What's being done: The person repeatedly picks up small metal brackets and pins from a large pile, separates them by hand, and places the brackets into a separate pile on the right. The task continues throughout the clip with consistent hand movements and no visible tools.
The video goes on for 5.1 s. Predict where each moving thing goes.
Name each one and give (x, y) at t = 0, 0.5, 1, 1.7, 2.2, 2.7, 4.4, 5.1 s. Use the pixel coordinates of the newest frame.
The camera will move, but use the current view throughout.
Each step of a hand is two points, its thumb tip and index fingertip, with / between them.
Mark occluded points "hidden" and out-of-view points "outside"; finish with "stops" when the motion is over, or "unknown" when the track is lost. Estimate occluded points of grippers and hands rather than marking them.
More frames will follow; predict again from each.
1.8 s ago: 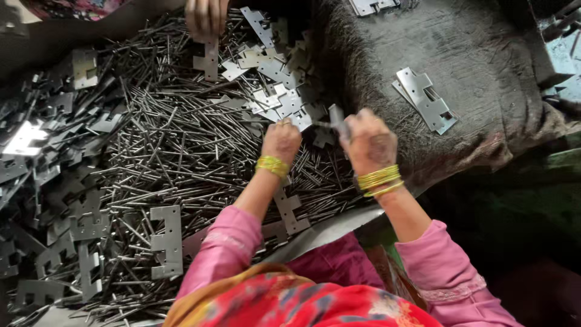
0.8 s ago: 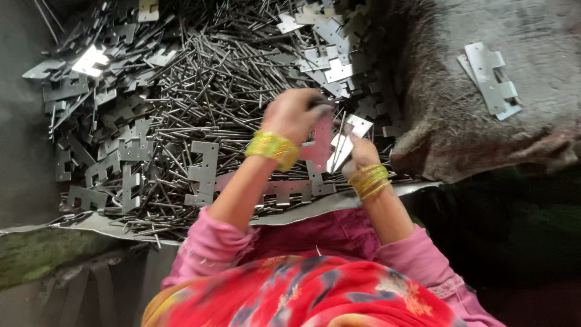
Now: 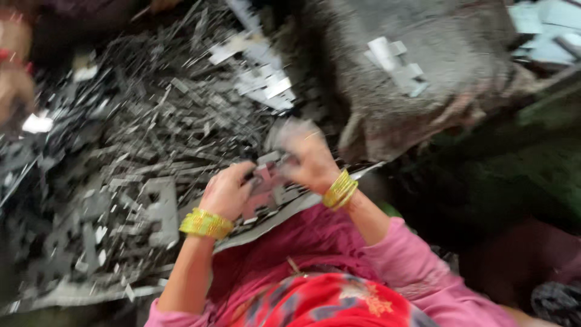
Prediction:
notched metal hinge plate: (266, 186) (264, 182) (262, 158) (268, 141) (345, 118) (283, 166) (377, 36) (398, 31)
thin metal pin: hidden hidden hidden hidden (333, 129) (277, 167) hidden hidden
notched metal hinge plate: hidden hidden hidden hidden hidden (233, 170) (373, 36) (398, 33)
notched metal hinge plate: (231, 221) (231, 221) (231, 221) (231, 221) (231, 221) (231, 221) (222, 136) (279, 129)
left hand: (257, 177)/(256, 165) (251, 158)/(251, 151) (247, 153)/(238, 149) (238, 162)/(240, 161) (299, 124)/(290, 129) (223, 149)/(221, 143) (224, 154)/(211, 135) (231, 179)/(228, 172)

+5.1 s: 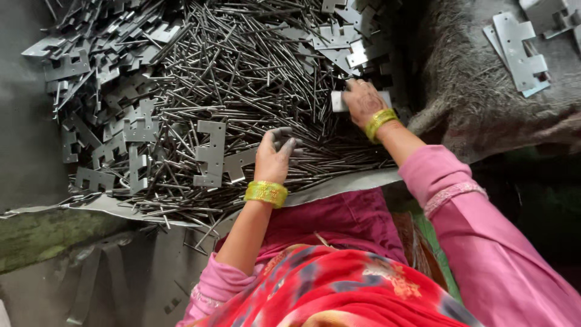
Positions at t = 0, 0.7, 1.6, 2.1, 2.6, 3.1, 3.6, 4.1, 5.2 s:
notched metal hinge plate: (359, 101) (353, 121) (336, 149) (314, 138) (387, 90) (457, 53) (534, 13) (534, 13) hidden
notched metal hinge plate: hidden hidden (324, 151) (286, 172) (377, 97) (450, 59) (533, 16) (533, 16) hidden
notched metal hinge plate: (212, 153) (212, 153) (212, 153) (212, 153) (202, 147) (267, 120) (369, 99) (388, 70) (316, 141)
left hand: (294, 140)/(291, 132) (363, 74)/(362, 69) (329, 121)/(322, 106) (293, 173)/(293, 157) (214, 161)/(187, 151) (268, 133)/(266, 110) (275, 148)/(271, 130) (337, 115)/(337, 107) (296, 159)/(288, 152)
right hand: (348, 105)/(346, 103) (358, 123)/(358, 123) (354, 112)/(330, 112) (301, 137)/(308, 120) (401, 105)/(406, 98) (507, 2)/outside (357, 87)/(366, 85) (395, 88)/(405, 85) (320, 132)/(307, 128)

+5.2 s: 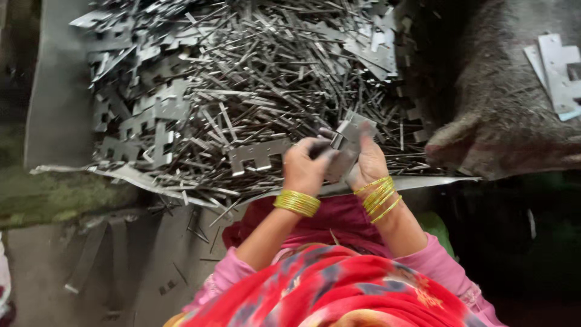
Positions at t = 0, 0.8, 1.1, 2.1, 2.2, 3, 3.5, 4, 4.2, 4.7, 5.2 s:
notched metal hinge plate: (356, 134) (433, 102) hidden hidden hidden hidden hidden hidden hidden hidden hidden
notched metal hinge plate: (260, 154) (264, 162) (289, 157) (419, 112) (445, 101) (369, 148) (288, 143) (305, 146) (403, 94) hidden hidden
notched metal hinge plate: (340, 159) (397, 116) hidden hidden hidden hidden hidden hidden hidden hidden hidden
thin metal pin: hidden hidden hidden hidden (417, 114) (358, 146) hidden hidden hidden hidden hidden
notched metal hinge plate: hidden hidden hidden hidden hidden (339, 133) (287, 162) (314, 150) (395, 100) hidden hidden
notched metal hinge plate: (162, 144) (162, 144) (162, 144) (162, 144) (162, 144) hidden hidden hidden (161, 140) (182, 116) (357, 100)
left hand: (331, 150)/(324, 142) (280, 160)/(281, 138) (279, 160)/(282, 149) (353, 145)/(351, 140) (373, 141)/(370, 136) (329, 115)/(331, 106) (277, 166)/(276, 156) (196, 146)/(191, 147) (176, 157)/(152, 153) (177, 133)/(167, 124) (329, 186)/(330, 171)
right hand: (359, 127)/(345, 123) (424, 139)/(429, 134) (575, 40)/outside (430, 129)/(433, 127) (443, 117)/(452, 113) (366, 129)/(354, 125) (289, 137)/(294, 117) (321, 156)/(322, 144) (407, 117)/(418, 109) (557, 5)/outside (342, 105)/(340, 104)

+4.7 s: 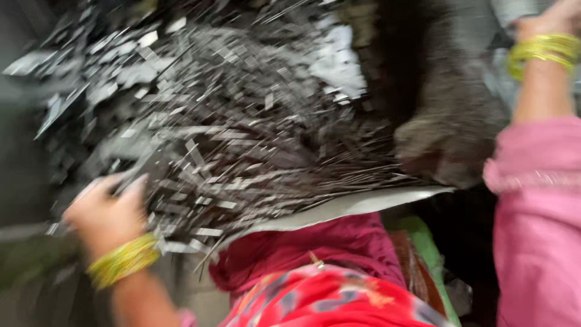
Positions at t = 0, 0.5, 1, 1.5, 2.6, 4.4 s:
notched metal hinge plate: (141, 171) (320, 126) (354, 130) (399, 179) (327, 190) hidden
thin metal pin: hidden hidden (326, 133) (378, 174) hidden hidden
notched metal hinge plate: hidden hidden hidden (351, 132) (322, 172) hidden
left hand: (142, 184)/(129, 176) (305, 215)/(304, 200) (295, 138)/(295, 133) (333, 116)/(333, 117) (316, 159)/(312, 147) (225, 141)/(224, 141)
right hand: (495, 12)/outside (310, 127)/(308, 125) (365, 132)/(368, 125) (392, 154)/(385, 149) (348, 153)/(318, 152) (327, 153)/(316, 147)

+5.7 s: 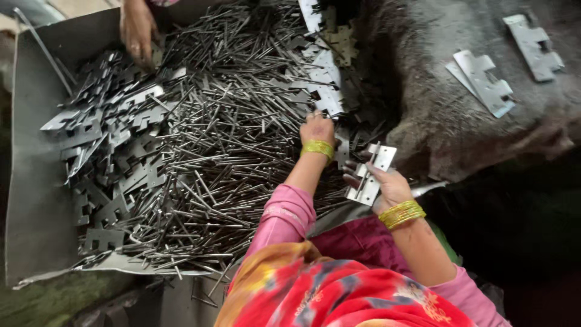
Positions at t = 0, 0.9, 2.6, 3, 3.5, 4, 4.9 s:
notched metal hinge plate: (372, 174) (358, 170) (401, 45) hidden hidden hidden hidden
notched metal hinge plate: (341, 147) (340, 170) (395, 49) hidden hidden hidden hidden
notched metal hinge plate: hidden hidden (107, 168) (303, 140) (337, 121) (362, 154) (244, 207)
notched metal hinge plate: hidden hidden hidden hidden hidden (321, 112) (239, 219)
left hand: (330, 135)/(325, 128) (331, 154)/(333, 141) (142, 169)/(130, 168) (267, 169)/(256, 151) (301, 135)/(298, 131) (315, 126)/(310, 119) (227, 224)/(228, 213)
right hand: (369, 161)/(363, 154) (364, 152)/(343, 150) (348, 87)/(372, 48) (304, 148)/(299, 144) (335, 127)/(340, 123) (356, 140)/(352, 135) (247, 209)/(234, 190)

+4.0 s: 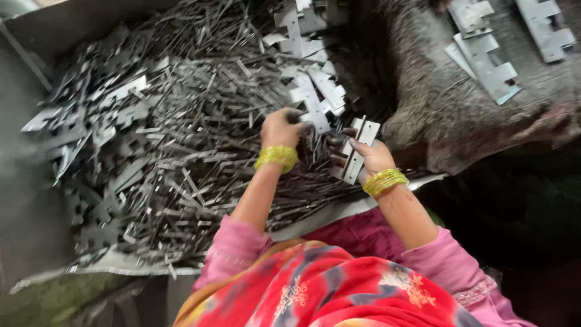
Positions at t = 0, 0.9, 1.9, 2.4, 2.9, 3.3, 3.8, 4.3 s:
notched metal hinge plate: (358, 150) (237, 219) outside hidden hidden hidden hidden hidden
notched metal hinge plate: (311, 109) (232, 232) outside hidden hidden hidden hidden hidden
notched metal hinge plate: hidden hidden (119, 197) (237, 216) (306, 191) (298, 102) (380, 126) (348, 151)
notched metal hinge plate: hidden hidden hidden (205, 204) (291, 220) (284, 226) stops
thin metal pin: hidden hidden hidden hidden hidden hidden (375, 138) (339, 156)
notched metal hinge plate: hidden hidden hidden hidden hidden hidden (323, 83) (320, 155)
left hand: (306, 124)/(300, 117) (221, 238)/(221, 226) (124, 219)/(95, 203) (225, 218)/(226, 207) (296, 176)/(298, 173) (259, 114)/(258, 110) (325, 89)/(304, 77) (311, 147)/(313, 137)
right hand: (350, 136)/(345, 130) (239, 222)/(224, 202) (452, 9)/outside (266, 211)/(257, 174) (306, 189)/(293, 173) (296, 113)/(307, 107) (383, 104)/(376, 106) (342, 136)/(335, 135)

